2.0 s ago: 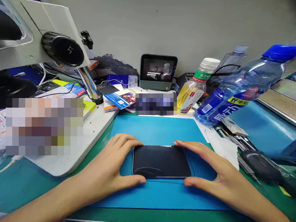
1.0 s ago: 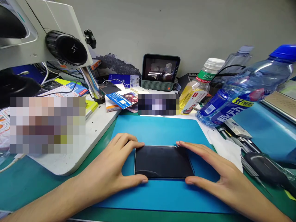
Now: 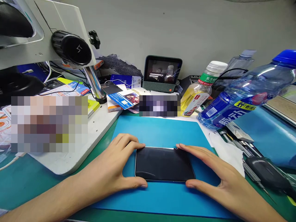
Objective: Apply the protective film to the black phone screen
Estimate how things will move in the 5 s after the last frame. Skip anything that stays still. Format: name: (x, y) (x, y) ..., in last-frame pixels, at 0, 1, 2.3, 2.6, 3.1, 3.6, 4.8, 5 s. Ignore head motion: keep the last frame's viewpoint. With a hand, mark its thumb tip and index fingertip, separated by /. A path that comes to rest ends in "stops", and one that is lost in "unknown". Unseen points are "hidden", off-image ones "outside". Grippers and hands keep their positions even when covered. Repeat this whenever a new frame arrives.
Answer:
left hand: (146, 180)/(145, 147) (144, 177)/(145, 149) (124, 149)/(135, 153) (127, 151)/(140, 155) (129, 154)/(140, 157) (127, 157)/(138, 158) (129, 155)/(139, 159) (128, 153)/(138, 158)

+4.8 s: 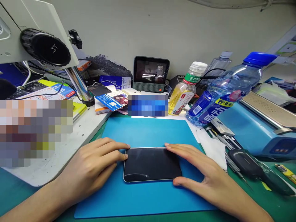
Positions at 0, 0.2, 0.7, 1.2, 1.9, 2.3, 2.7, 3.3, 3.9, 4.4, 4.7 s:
left hand: (116, 157)/(127, 160) (116, 155)/(126, 159) (128, 186)/(127, 164) (128, 178)/(131, 141) (128, 176)/(134, 140) (129, 176)/(134, 140) (129, 176)/(134, 140) (130, 178)/(135, 140) stops
right hand: (174, 178)/(166, 147) (173, 176)/(166, 145) (173, 176)/(165, 144) (148, 185)/(147, 154) (122, 202)/(126, 162) (128, 193)/(131, 162) (134, 184)/(134, 162) (128, 196)/(132, 161) (140, 185)/(139, 162) (151, 181)/(144, 162) (167, 177)/(155, 159)

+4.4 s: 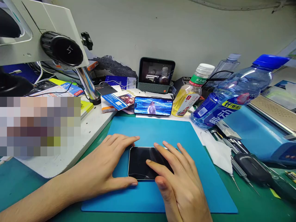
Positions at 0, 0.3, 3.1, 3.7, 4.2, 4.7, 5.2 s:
right hand: (157, 180)/(149, 162) (173, 176)/(160, 159) (152, 170)/(150, 167) (174, 179)/(168, 169) (180, 175)/(175, 160) (169, 171)/(165, 151) (162, 177)/(165, 148)

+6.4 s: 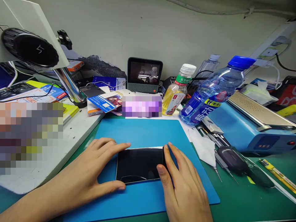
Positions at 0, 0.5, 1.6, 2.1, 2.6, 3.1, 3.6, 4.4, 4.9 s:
left hand: (123, 177)/(128, 144) (125, 182)/(128, 143) (124, 180)/(128, 143) (125, 180)/(128, 143) (124, 184)/(128, 144) (124, 184)/(127, 143) (123, 184)/(129, 143) (117, 195)/(127, 178) (119, 187)/(134, 176)
right hand: (158, 167)/(163, 145) (149, 173)/(161, 143) unknown

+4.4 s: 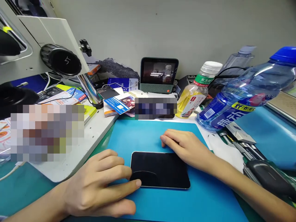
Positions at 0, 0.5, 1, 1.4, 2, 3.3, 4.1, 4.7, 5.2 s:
left hand: (130, 199)/(140, 183) (132, 190)/(147, 182) (139, 186)/(141, 188) (141, 182)/(134, 190) (140, 180)/(140, 156) (139, 182)/(144, 152) (140, 198)/(142, 191) (132, 194)/(124, 203) (137, 183)/(145, 161)
right hand: (161, 136)/(164, 147) (174, 155)/(166, 155) (175, 155)/(167, 155) (175, 154)/(167, 155) (172, 154)/(166, 154) (172, 154)/(166, 154) (169, 158)/(165, 153) (169, 159)/(165, 153) (169, 160)/(165, 155)

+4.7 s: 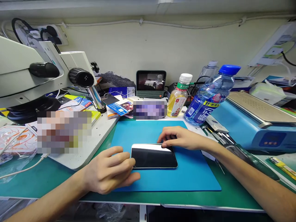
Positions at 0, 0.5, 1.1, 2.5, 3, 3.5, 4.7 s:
left hand: (134, 171)/(129, 177) (138, 166)/(143, 149) (136, 163)/(141, 151) (130, 161)/(142, 149) (131, 160)/(141, 150) (130, 161)/(140, 149) (128, 161)/(139, 150)
right hand: (161, 146)/(159, 144) (161, 146)/(159, 145) (164, 168)/(152, 140) unknown

